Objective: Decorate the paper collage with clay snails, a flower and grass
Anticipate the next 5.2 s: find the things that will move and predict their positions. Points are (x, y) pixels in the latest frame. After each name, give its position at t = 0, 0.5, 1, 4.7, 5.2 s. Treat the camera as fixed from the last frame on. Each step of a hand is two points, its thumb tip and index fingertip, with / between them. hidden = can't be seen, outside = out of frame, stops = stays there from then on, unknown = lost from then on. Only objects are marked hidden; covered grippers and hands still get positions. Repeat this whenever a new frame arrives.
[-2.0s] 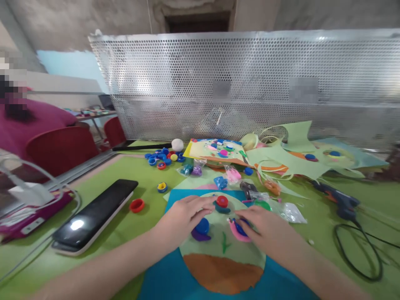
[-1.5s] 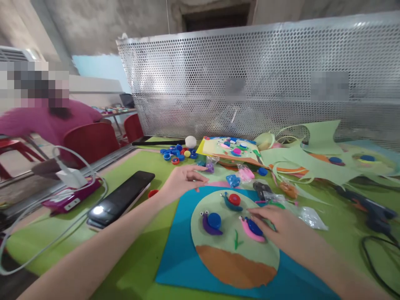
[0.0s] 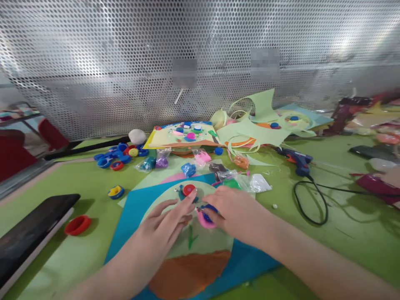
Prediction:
right hand: (206, 208)/(206, 209) (206, 210)/(210, 212) (206, 209)/(205, 205) (263, 176)/(247, 164) (261, 197)/(245, 177)

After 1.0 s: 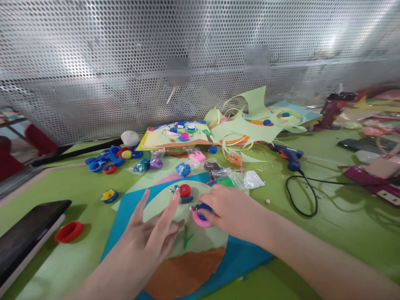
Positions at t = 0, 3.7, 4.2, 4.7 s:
small plastic bag of white clay: (253, 179) (253, 179) (252, 179) (238, 156)
right hand: (201, 208)/(199, 205) (256, 172)/(240, 162) (255, 193)/(239, 175) (238, 159)/(239, 161)

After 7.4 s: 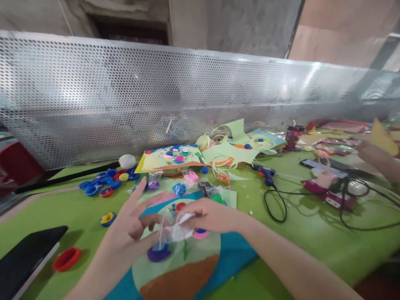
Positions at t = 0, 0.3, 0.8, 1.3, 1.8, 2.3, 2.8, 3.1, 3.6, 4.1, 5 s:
small plastic bag of white clay: (178, 228) (186, 220) (183, 218) (181, 218) (176, 209) (172, 214) (174, 223) (172, 222) (195, 185) (224, 173) (226, 175)
small piece of white clay: hidden hidden hidden hidden hidden hidden hidden hidden (142, 202) (158, 205) (172, 221)
left hand: (165, 221)/(151, 182) (175, 220)/(172, 218) (171, 220)/(170, 219) (172, 215)/(166, 194) (164, 208)/(154, 185) (164, 214)/(155, 189) (168, 222)/(163, 192) (166, 223)/(157, 189) (151, 201)/(126, 175) (157, 204)/(147, 182) (169, 218)/(164, 196)
right hand: (184, 225)/(176, 231) (185, 227)/(170, 209) (184, 234)/(172, 218) (179, 225)/(180, 220) (178, 212)/(176, 208) (175, 218)/(173, 212) (170, 230)/(173, 227) (172, 222)/(171, 224) (193, 184)/(192, 186) (216, 174)/(218, 161) (179, 211)/(170, 206)

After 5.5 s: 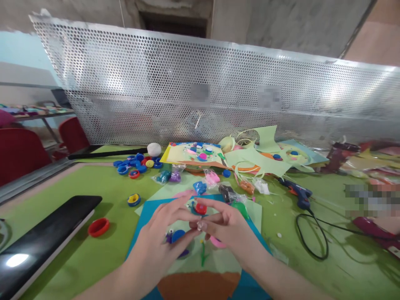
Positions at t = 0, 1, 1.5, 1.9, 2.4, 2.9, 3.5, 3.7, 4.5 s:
small piece of white clay: (201, 226) (200, 232) (198, 231) (195, 219) (192, 220) (191, 213) (189, 222) (189, 221) (191, 225)
left hand: (198, 224)/(196, 220) (193, 230)/(202, 216) (195, 229)/(198, 207) (192, 219)/(175, 178) (193, 217)/(191, 190) (186, 212)/(189, 185) (187, 217)/(195, 193) (185, 220)/(196, 193) (190, 222)/(199, 202)
right hand: (193, 224)/(193, 203) (193, 233)/(197, 237) (194, 232)/(197, 236) (202, 213)/(202, 217) (204, 205)/(204, 215) (214, 192)/(216, 203) (214, 195)/(216, 206) (214, 199)/(215, 209) (215, 208)/(218, 217)

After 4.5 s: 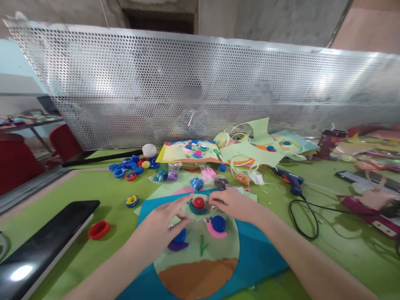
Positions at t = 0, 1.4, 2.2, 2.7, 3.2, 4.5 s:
small piece of white clay: (189, 219) (195, 218) (189, 209) (189, 216) (195, 220) hidden
left hand: (188, 217)/(195, 197) (192, 223)/(196, 198) (185, 209)/(185, 191) (186, 211)/(187, 208) (195, 217)/(200, 211) (198, 231)/(207, 214)
right hand: (212, 202)/(214, 210) (191, 221)/(195, 226) (202, 194)/(199, 202) (201, 197)/(202, 202) (205, 200)/(199, 199) (213, 200)/(209, 202)

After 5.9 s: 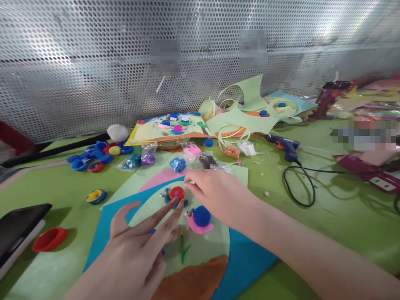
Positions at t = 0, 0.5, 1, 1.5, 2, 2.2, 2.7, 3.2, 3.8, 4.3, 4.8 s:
small piece of white clay: hidden hidden hidden (155, 237) (162, 210) (161, 216) (164, 220) (164, 217) (162, 219) (162, 224) (159, 225)
left hand: (155, 245)/(188, 207) (173, 237)/(167, 203) (157, 233)/(164, 223) (138, 241)/(50, 196) (157, 214)/(158, 196) (159, 217)/(158, 202) (157, 223)/(166, 220) (156, 220)/(169, 212) (148, 223)/(162, 218) (141, 230)/(158, 224) (148, 227)/(153, 220)
right hand: (193, 185)/(187, 183) (176, 210)/(160, 186) (162, 233)/(153, 213) (152, 241)/(167, 240) (178, 189)/(174, 197) (176, 195)/(174, 200) (176, 194)/(176, 203) (174, 200)/(174, 206) (165, 226)/(169, 223) (154, 234)/(163, 230) (161, 223)/(163, 235)

